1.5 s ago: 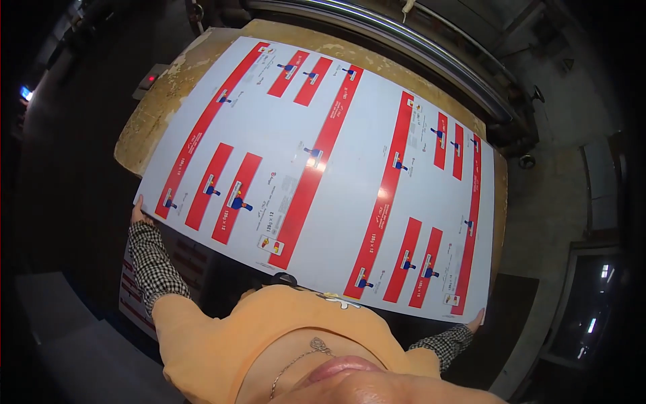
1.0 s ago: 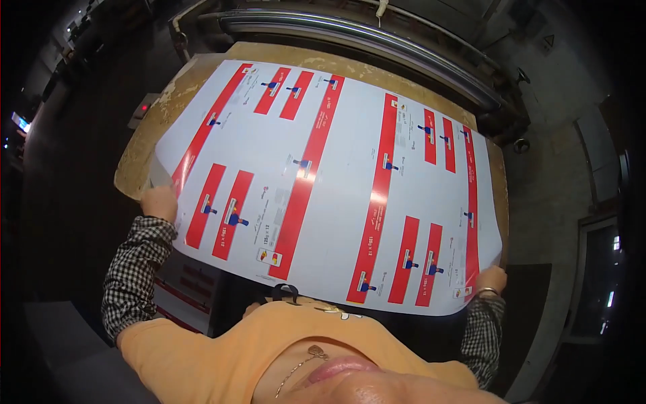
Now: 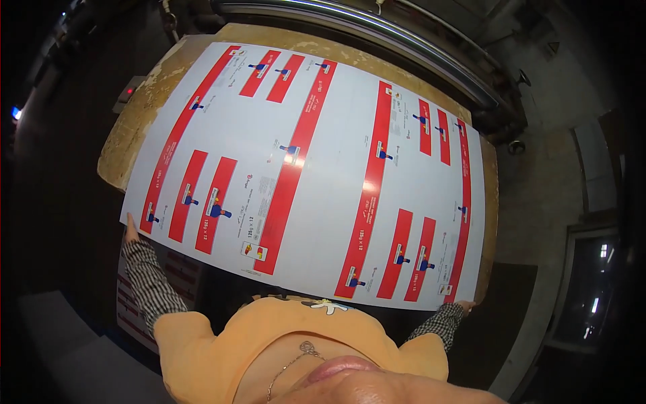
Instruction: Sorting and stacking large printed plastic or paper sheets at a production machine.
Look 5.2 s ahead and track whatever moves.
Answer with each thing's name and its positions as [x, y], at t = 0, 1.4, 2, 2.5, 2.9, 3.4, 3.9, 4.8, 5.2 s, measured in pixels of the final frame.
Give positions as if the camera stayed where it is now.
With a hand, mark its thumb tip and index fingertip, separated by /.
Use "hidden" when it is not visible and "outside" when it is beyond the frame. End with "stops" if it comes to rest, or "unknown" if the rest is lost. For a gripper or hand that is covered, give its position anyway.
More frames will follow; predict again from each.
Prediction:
stack of red and white printed sheets: [318, 167] [334, 196] [350, 213] [320, 231] stops
red and white printed sheet: hidden hidden hidden hidden hidden [315, 180] [332, 186] [355, 104] [355, 104]
left hand: [129, 209]/[137, 216] [245, 253]/[248, 242] [250, 256]/[253, 245] [262, 252]/[267, 242] [264, 247]/[269, 239] [276, 251]/[280, 242] [269, 248]/[278, 240] [266, 264]/[272, 250] [258, 253]/[266, 243]
right hand: [473, 303]/[459, 310] [449, 272]/[442, 278] [460, 278]/[451, 286] [471, 283]/[462, 290] [458, 274]/[458, 273] [314, 271]/[312, 238] [320, 266]/[322, 259] [300, 272]/[297, 246] [301, 274]/[300, 258]

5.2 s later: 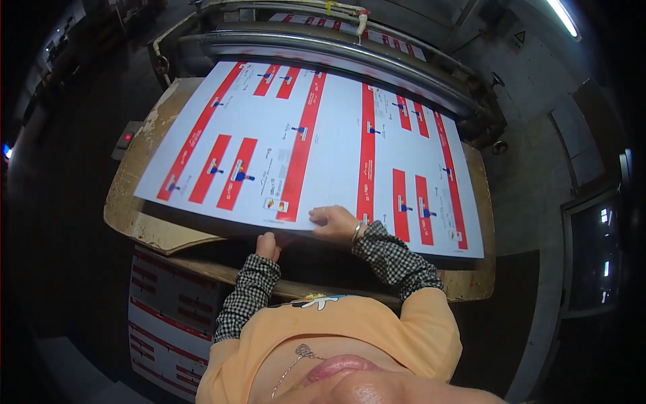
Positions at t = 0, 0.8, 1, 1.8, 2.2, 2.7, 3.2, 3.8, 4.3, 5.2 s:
red and white printed sheet: [331, 146] [348, 79] hidden hidden hidden hidden hidden hidden hidden hidden
red and white printed sheet: hidden [336, 148] [333, 145] [342, 96] hidden hidden hidden hidden hidden hidden
red and white printed sheet: hidden hidden hidden [331, 159] [332, 142] [340, 116] [351, 82] [351, 82] hidden hidden
red and white printed sheet: hidden hidden hidden hidden hidden [316, 207] [337, 150] [332, 158] [332, 158] [335, 130]
right hand: [315, 229]/[313, 218] [325, 220]/[323, 213] [322, 221]/[316, 208] [317, 235]/[311, 207] [326, 218]/[320, 210] [314, 195]/[317, 184] [321, 227]/[314, 217] [315, 231]/[314, 204] [323, 241]/[323, 222] [323, 204]/[325, 203]

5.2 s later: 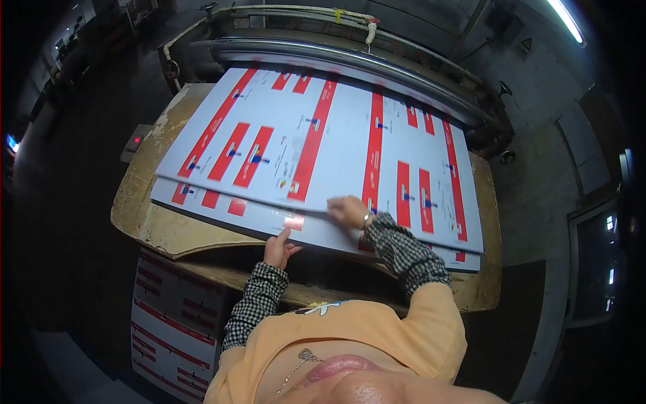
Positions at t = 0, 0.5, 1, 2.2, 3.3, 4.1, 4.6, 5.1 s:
red and white printed sheet: [343, 136] [350, 93] [350, 93] hidden hidden hidden hidden hidden
red and white printed sheet: [318, 230] [339, 162] [340, 156] [353, 36] hidden hidden hidden hidden
red and white printed sheet: hidden hidden hidden [336, 152] [357, 38] hidden hidden hidden
red and white printed sheet: hidden hidden hidden hidden [340, 153] [353, 86] [353, 86] hidden
red and white printed sheet: hidden hidden hidden hidden hidden [342, 151] [342, 141] [355, 99]
right hand: [331, 211]/[332, 210] [324, 237]/[317, 216] [329, 234]/[322, 223] [322, 230]/[317, 219] [325, 234]/[319, 222] [327, 222]/[322, 214] [319, 214]/[317, 202] [322, 245]/[313, 216]

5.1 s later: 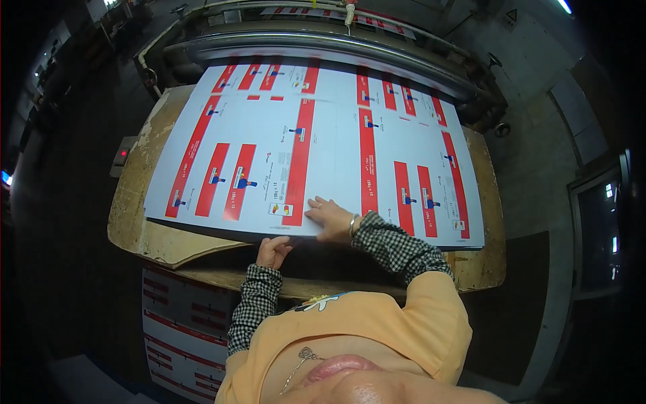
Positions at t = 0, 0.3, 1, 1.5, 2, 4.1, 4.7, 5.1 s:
red and white printed sheet: [329, 157] [329, 140] [336, 100] hidden hidden hidden hidden hidden
red and white printed sheet: hidden hidden [327, 165] [327, 138] [337, 114] hidden hidden hidden
red and white printed sheet: hidden hidden hidden hidden hidden [332, 135] [339, 85] [339, 85]
red and white printed sheet: hidden hidden hidden hidden hidden [311, 230] [331, 151] [328, 142]
right hand: [319, 237]/[307, 208] [319, 219]/[311, 206] [311, 232]/[308, 206] [319, 220]/[312, 207] [311, 194]/[313, 180] [318, 216]/[314, 208] [323, 233]/[314, 213] [319, 228]/[312, 217]

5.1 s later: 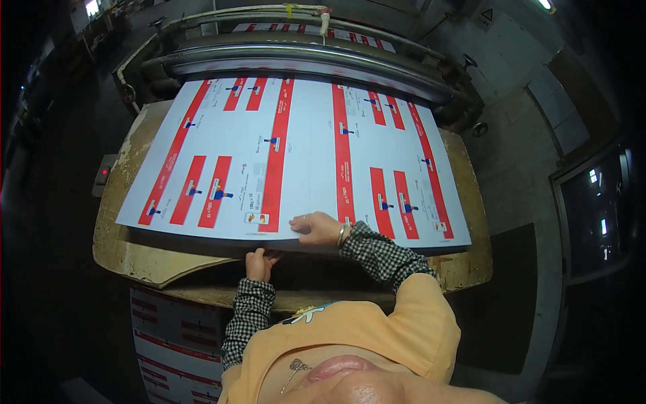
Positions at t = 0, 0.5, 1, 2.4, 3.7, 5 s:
red and white printed sheet: [306, 154] [309, 118] hidden hidden hidden hidden
red and white printed sheet: hidden [303, 180] [311, 151] [313, 32] hidden hidden
red and white printed sheet: hidden hidden hidden [308, 155] [315, 30] hidden
red and white printed sheet: hidden hidden hidden hidden [309, 154] [313, 31]
right hand: [302, 238]/[294, 228] [291, 225]/[290, 203] [305, 231]/[296, 219] [305, 243]/[297, 233] [303, 238]/[294, 228] [298, 206]/[295, 198]

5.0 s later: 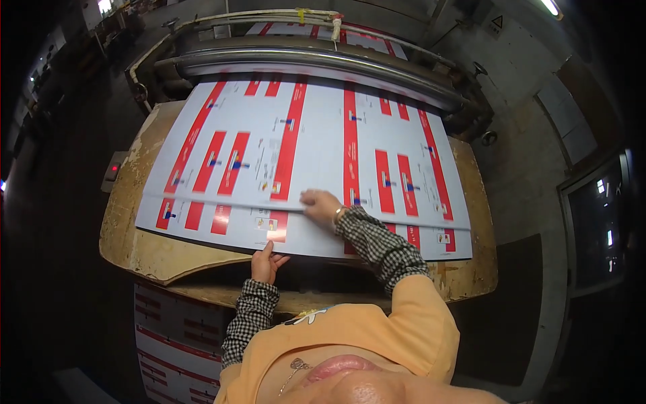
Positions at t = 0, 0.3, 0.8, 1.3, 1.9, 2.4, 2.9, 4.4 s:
red and white printed sheet: [321, 136] [323, 111] hidden hidden hidden hidden hidden hidden
red and white printed sheet: [305, 232] [305, 232] [318, 156] [324, 130] hidden hidden hidden hidden
red and white printed sheet: hidden hidden hidden [316, 169] [316, 169] [316, 169] [318, 163] [318, 32]
right hand: [305, 210]/[303, 201] [306, 257]/[293, 221] [312, 242]/[303, 231] [302, 212]/[303, 197] [315, 248]/[303, 231] [312, 255]/[306, 226] [312, 246]/[308, 235] [303, 209]/[302, 196]

